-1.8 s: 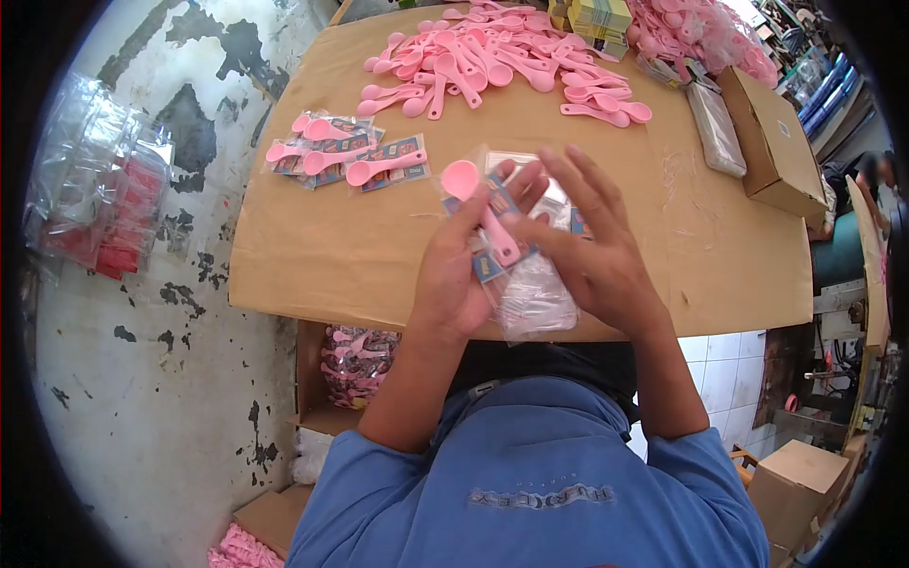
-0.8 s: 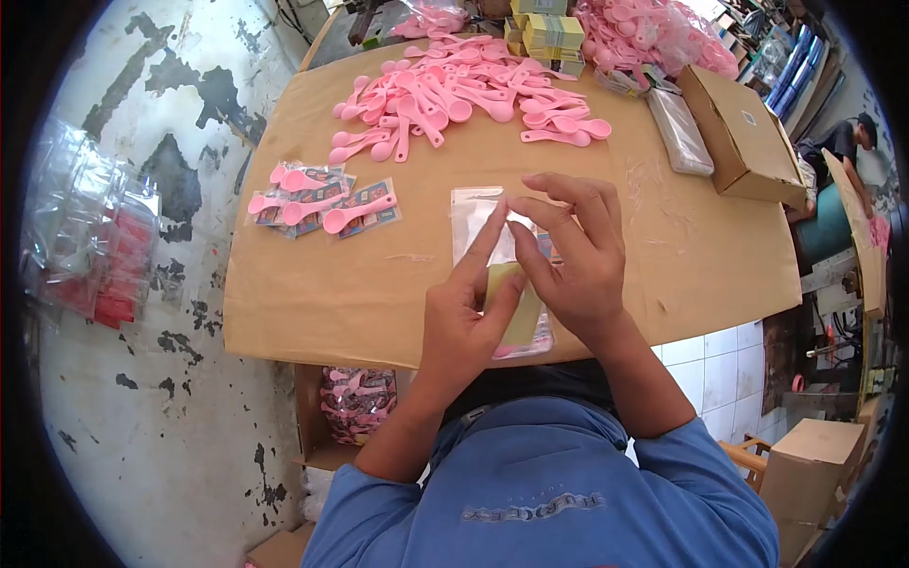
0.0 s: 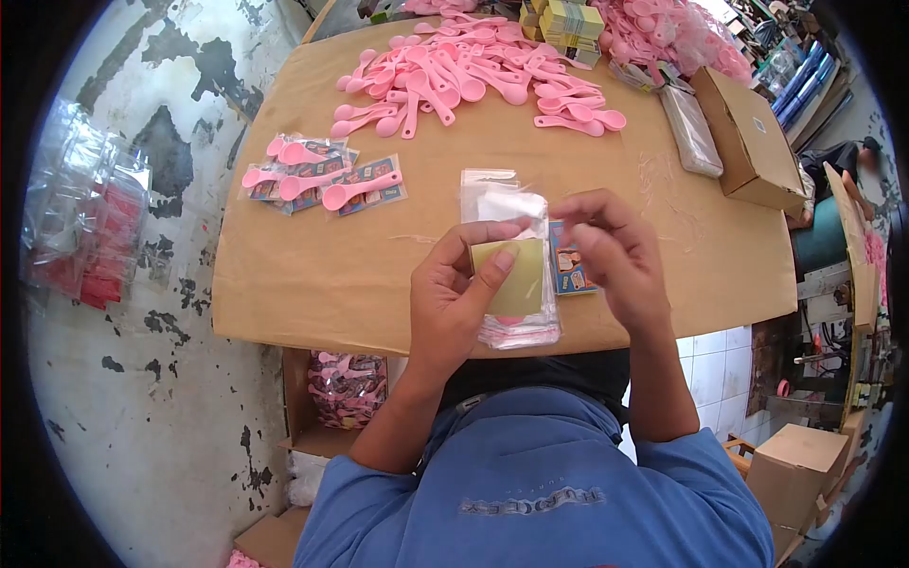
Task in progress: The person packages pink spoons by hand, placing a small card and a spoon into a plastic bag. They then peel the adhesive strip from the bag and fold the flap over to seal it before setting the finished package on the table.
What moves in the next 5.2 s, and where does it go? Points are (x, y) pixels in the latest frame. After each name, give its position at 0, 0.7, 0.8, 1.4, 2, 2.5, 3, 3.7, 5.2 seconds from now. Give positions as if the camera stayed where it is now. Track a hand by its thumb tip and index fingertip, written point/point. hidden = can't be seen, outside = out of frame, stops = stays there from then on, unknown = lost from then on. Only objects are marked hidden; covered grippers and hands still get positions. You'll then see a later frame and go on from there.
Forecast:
clear packet with pink spoon and card: (511, 278) (529, 290) (528, 292) (363, 173) (325, 163) stops
clear plastic bag: hidden hidden hidden (487, 233) (495, 226) (461, 211) (405, 201) (469, 215) (437, 249)
blue picture card with yellow back: (572, 256) (572, 256) (572, 256) (572, 256) (595, 229) (513, 241) (521, 233) (507, 223) (459, 254)
left hand: (508, 251)/(514, 227) (487, 272)/(491, 262) (489, 274)/(491, 253) (355, 194)/(346, 160) (479, 237)/(465, 244) (450, 229)/(448, 232) (402, 206)/(403, 189) (482, 218)/(481, 196) (401, 206)/(415, 169)
right hand: (582, 232)/(563, 221) (573, 261)/(568, 264) (577, 263)/(573, 263) (617, 203)/(622, 196) (600, 241)/(612, 245) (531, 242)/(536, 242) (533, 241)/(529, 232) (544, 234)/(542, 218) (607, 224)/(593, 210)

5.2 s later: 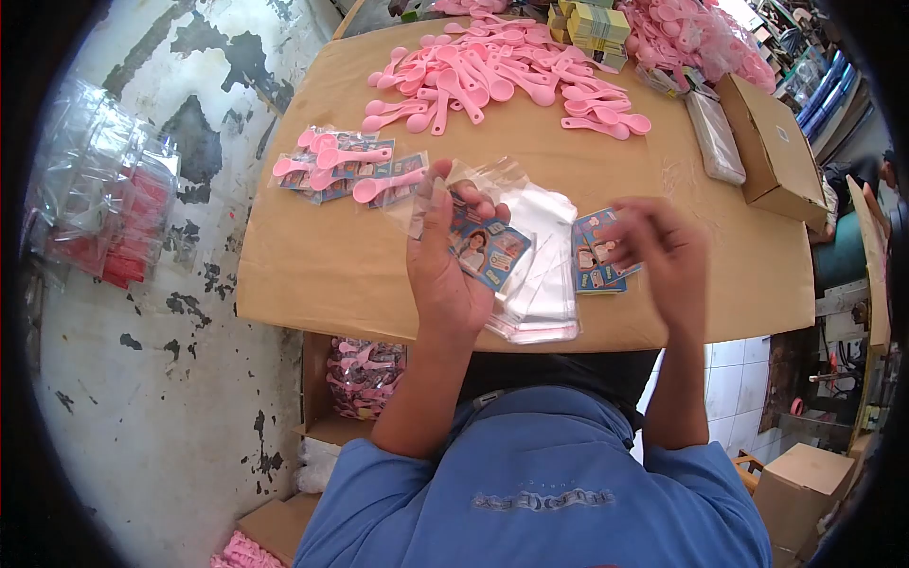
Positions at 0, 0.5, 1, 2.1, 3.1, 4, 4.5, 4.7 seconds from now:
clear plastic bag: (462, 239) (516, 236) (465, 226) (492, 229) (417, 242) (408, 218) (504, 226) (500, 222)
blue picture card with yellow back: (483, 247) (522, 261) (476, 239) (482, 221) (414, 245) (406, 216) (497, 223) (494, 223)
pink plastic spoon: hidden hidden hidden hidden (570, 113) (531, 253) (489, 218) (489, 215)
left hand: (429, 197)/(444, 163) (493, 200)/(524, 177) (412, 192)/(436, 163) (473, 210)/(502, 177) (384, 224)/(404, 189) (369, 202)/(387, 160) (469, 200)/(502, 168) (475, 198)/(505, 170)
right hand: (628, 225)/(614, 210) (569, 229)/(560, 198) (705, 183)/(703, 162) (515, 249)/(547, 216) (561, 127)/(554, 104) (556, 260)/(551, 252) (545, 261)/(561, 245) (537, 267)/(558, 241)

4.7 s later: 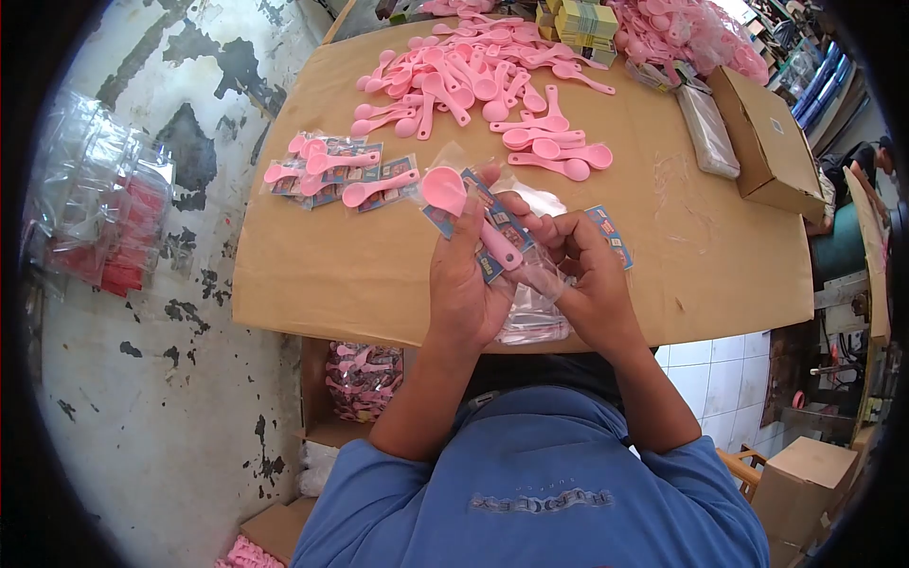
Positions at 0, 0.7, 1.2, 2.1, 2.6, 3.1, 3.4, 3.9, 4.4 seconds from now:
clear plastic bag: (480, 224) (458, 226) (540, 268) (533, 283) (539, 282) (535, 265) (542, 278) (546, 292) (517, 273)
blue picture card with yellow back: (477, 224) (456, 222) (525, 257) (533, 289) (538, 288) (535, 267) (541, 279) (547, 289) (517, 273)
pink plastic spoon: (472, 217) (448, 211) (527, 239) hidden hidden hidden hidden (547, 329) (471, 283)
left hand: (457, 200)/(488, 171) (450, 197)/(479, 171) (490, 206)/(523, 186) (541, 261)/(520, 192) (544, 253)/(543, 219) (509, 241)/(514, 219) (511, 255)/(511, 238) (507, 263)/(502, 244) (515, 287)/(515, 235)
right hand: (522, 268)/(543, 241) (625, 239)/(623, 202) (555, 264)/(540, 243) (560, 209)/(557, 183) (687, 158)/(692, 154) (562, 235)/(552, 220) (578, 238)/(568, 236) (569, 251)/(568, 235) (557, 250)/(559, 210)

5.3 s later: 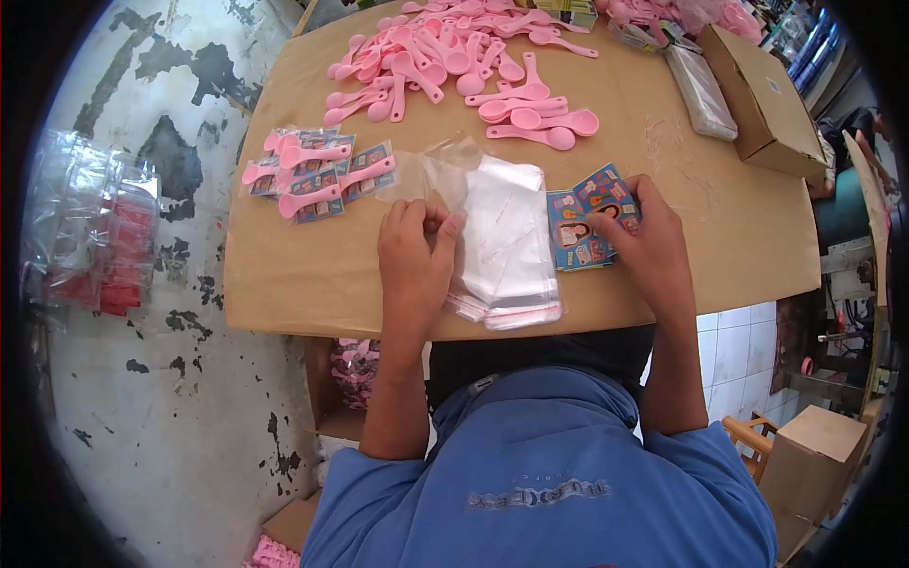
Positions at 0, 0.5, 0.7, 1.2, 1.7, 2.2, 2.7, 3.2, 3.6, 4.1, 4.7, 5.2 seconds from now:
clear plastic bag: (433, 192) (459, 228) (454, 216) (476, 213) (477, 207) (482, 210) (478, 205) (483, 241) (446, 232) (397, 255) (353, 242) (443, 237)
blue picture card with yellow back: (608, 200) (512, 201) (515, 197) (541, 211) (538, 227) (513, 219) (495, 213) (476, 241) (447, 230) (384, 254) (332, 242) (437, 235)
pink plastic spoon: (568, 121) (568, 121) (568, 121) (568, 121) (568, 121) (568, 121) (568, 121) (568, 121) (568, 121) (560, 117) (536, 221) (461, 243)
left hand: (457, 216)/(439, 224) (455, 231)/(442, 239) (433, 230)/(436, 246) (473, 212)/(486, 181) (466, 203)/(472, 173) (483, 212)/(488, 182) (517, 233)/(514, 196) (455, 216)/(418, 150) (428, 194)/(430, 159) (349, 225)/(363, 189) (280, 234)/(294, 190) (381, 208)/(412, 167)
right hand: (595, 214)/(617, 202) (511, 216)/(508, 190) (510, 205)/(507, 190) (545, 212)/(538, 204) (551, 241)/(543, 234) (552, 236)/(552, 221) (530, 222)/(528, 215) (513, 254)/(522, 250) (527, 284)/(520, 258) (557, 100)/(553, 86) (570, 240)/(563, 237) (523, 284)/(518, 239)

